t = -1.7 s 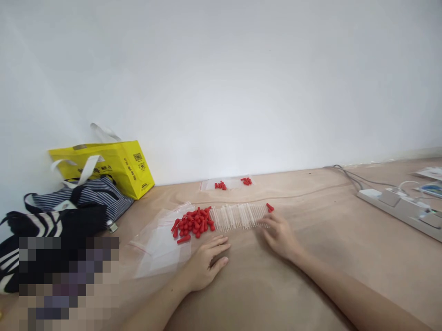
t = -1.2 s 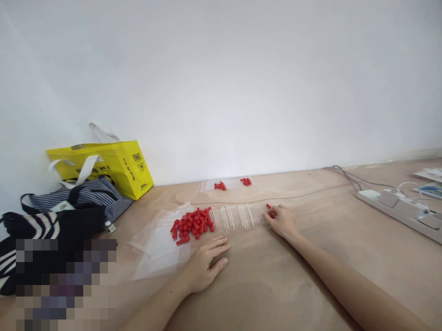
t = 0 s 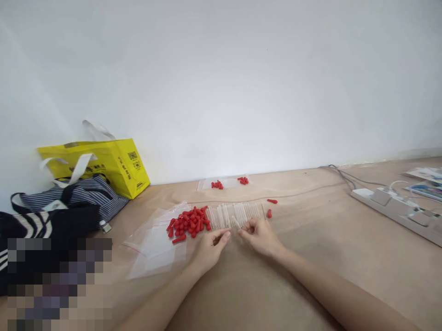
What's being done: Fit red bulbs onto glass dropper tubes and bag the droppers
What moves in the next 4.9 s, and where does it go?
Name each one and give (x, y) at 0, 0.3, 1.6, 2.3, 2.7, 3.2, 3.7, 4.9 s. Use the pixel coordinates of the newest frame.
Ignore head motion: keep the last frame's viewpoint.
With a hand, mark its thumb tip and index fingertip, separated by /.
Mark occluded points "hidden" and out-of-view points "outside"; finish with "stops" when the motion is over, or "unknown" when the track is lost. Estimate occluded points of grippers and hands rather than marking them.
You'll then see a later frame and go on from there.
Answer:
red rubber bulb: (272, 201) (272, 201) (238, 228) (240, 232) (239, 236) (242, 232) (241, 235) (242, 237)
clear glass dropper tube: (235, 223) (222, 240) (226, 231) (228, 233) (227, 239) stops
left hand: (230, 234)/(235, 235) (224, 222)/(226, 233) (223, 234)/(225, 234) (227, 235)/(230, 234) (229, 240)/(234, 244) (226, 236)/(230, 236) (227, 238)/(232, 238) (229, 239)/(231, 241)
right hand: (240, 229)/(244, 236) (245, 217)/(247, 222) (242, 231)/(235, 230) (237, 234)/(235, 237) (236, 239)/(233, 242) (239, 235)/(235, 234) (238, 238)/(235, 240) (238, 241)/(237, 241)

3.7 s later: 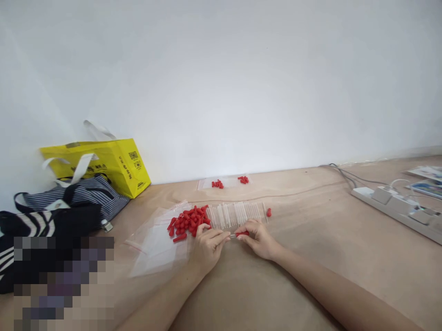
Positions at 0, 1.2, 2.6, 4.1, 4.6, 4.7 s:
red rubber bulb: (242, 234) (242, 236) (246, 211) (266, 204) stops
red rubber bulb: (269, 212) (269, 212) (269, 212) hidden (250, 210) (240, 217)
clear glass dropper tube: (230, 236) (231, 237) (236, 229) hidden hidden (274, 217)
left hand: (228, 237)/(233, 236) (229, 238)/(231, 240) (230, 236)/(233, 237) (228, 238)/(231, 242) (228, 233)/(231, 231) (229, 230)/(233, 226)
right hand: (238, 236)/(235, 239) (238, 240)/(237, 239) (238, 214)/(237, 218) (263, 214)/(269, 217) (249, 214)/(257, 222) (237, 220)/(246, 230)

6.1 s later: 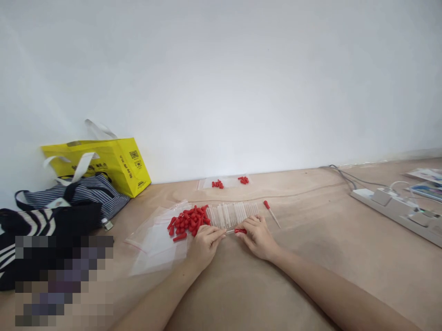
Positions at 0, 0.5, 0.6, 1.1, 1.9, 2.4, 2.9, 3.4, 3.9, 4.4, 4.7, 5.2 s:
red rubber bulb: (240, 231) (242, 233) (241, 234) (241, 239) (240, 236) (239, 238) (241, 233) (241, 232) (240, 235) (249, 217) (278, 189) (262, 200)
clear glass dropper tube: (229, 233) (230, 235) (229, 235) (230, 239) (229, 237) (229, 239) (229, 235) (229, 234) (228, 236) (234, 223) (265, 199) hidden
left hand: (224, 235)/(228, 233) (224, 236)/(230, 236) (224, 236)/(230, 237) (226, 238)/(232, 240) (225, 236)/(229, 241) (226, 238)/(231, 242) (228, 236)/(228, 239) (226, 234)/(229, 238) (222, 233)/(225, 240) (226, 236)/(226, 221) (220, 231)/(221, 223) (220, 233)/(223, 232)
right hand: (238, 233)/(237, 234) (237, 236)/(237, 238) (237, 237)/(237, 238) (237, 240)/(235, 240) (238, 238)/(235, 239) (236, 240)/(232, 241) (238, 236)/(237, 236) (239, 233)/(239, 235) (237, 238)/(238, 240) (244, 221)/(244, 220) (272, 192)/(270, 185) (260, 203)/(260, 197)

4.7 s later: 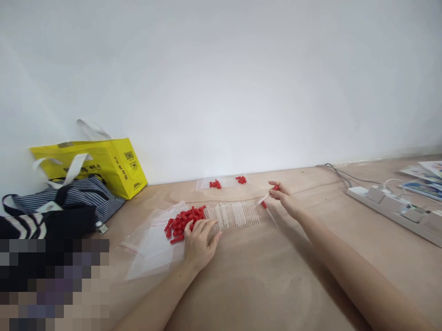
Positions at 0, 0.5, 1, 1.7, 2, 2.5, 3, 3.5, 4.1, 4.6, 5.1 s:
red rubber bulb: (275, 188) (260, 200) (258, 204) stops
clear glass dropper tube: (263, 199) hidden hidden hidden hidden (265, 217) stops
red rubber bulb: hidden hidden hidden hidden hidden (203, 208) (208, 225) (216, 232) (219, 234) (220, 239) (222, 244)
clear glass dropper tube: hidden hidden hidden hidden (253, 208) (247, 220) (240, 224) (234, 227) (232, 233) (233, 238) (235, 242)
left hand: (218, 232)/(219, 223) (218, 234)/(221, 233) (219, 234)/(223, 235) (220, 237)/(223, 239) (195, 211)/(200, 211) (200, 211)/(200, 218) (206, 224)/(209, 225) (219, 234)/(222, 233) (221, 235)/(224, 234) (223, 239)/(226, 242) (225, 243)/(229, 245)
right hand: (270, 192)/(268, 185) (258, 203)/(258, 197) (259, 204)/(263, 210) (256, 212)/(258, 215) (258, 214)/(258, 216) (253, 225)/(251, 228) (252, 227)/(244, 223) (243, 229)/(240, 232) (238, 235)/(236, 238) (241, 237)/(237, 241) (240, 240)/(238, 244)

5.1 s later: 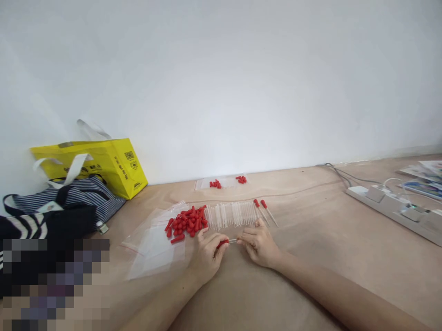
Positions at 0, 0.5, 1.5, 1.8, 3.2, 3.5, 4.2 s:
red rubber bulb: (222, 243) (222, 239) (256, 201) stops
clear glass dropper tube: (235, 241) (234, 238) (262, 212) hidden (264, 215) stops
red rubber bulb: hidden hidden hidden (198, 216) (224, 236) stops
left hand: (225, 243)/(229, 244) (224, 240)/(226, 240) (202, 228)/(203, 223) (200, 223)/(207, 217) (223, 239)/(227, 238) (223, 239)/(227, 239) (225, 239)/(229, 243)
right hand: (241, 239)/(238, 244) (238, 236)/(236, 239) (266, 212)/(266, 212) (261, 209)/(261, 212) (242, 236)/(240, 238) (241, 239)/(238, 242) (241, 239)/(238, 242)

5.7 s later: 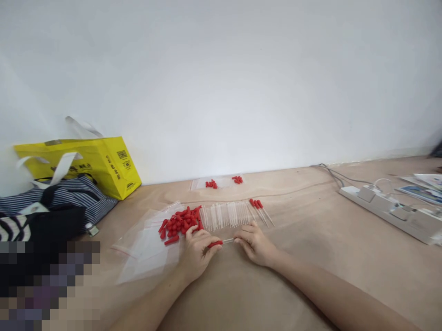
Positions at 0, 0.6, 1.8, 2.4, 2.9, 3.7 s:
red rubber bulb: (216, 243) (219, 245) (252, 202) stops
clear glass dropper tube: (230, 241) (231, 243) hidden hidden hidden (260, 216)
red rubber bulb: hidden hidden hidden hidden (182, 221) (218, 241)
clear glass dropper tube: hidden hidden hidden hidden (253, 210) (233, 236)
left hand: (220, 246)/(221, 246) (221, 246)/(223, 248) (195, 223)/(196, 219) (200, 226)/(207, 225) (185, 218)/(188, 218) (222, 242)/(224, 240)
right hand: (238, 239)/(234, 243) (235, 242)/(235, 245) (254, 212)/(256, 213) (254, 211)/(254, 215) (257, 217)/(256, 219) (244, 239)/(236, 240)

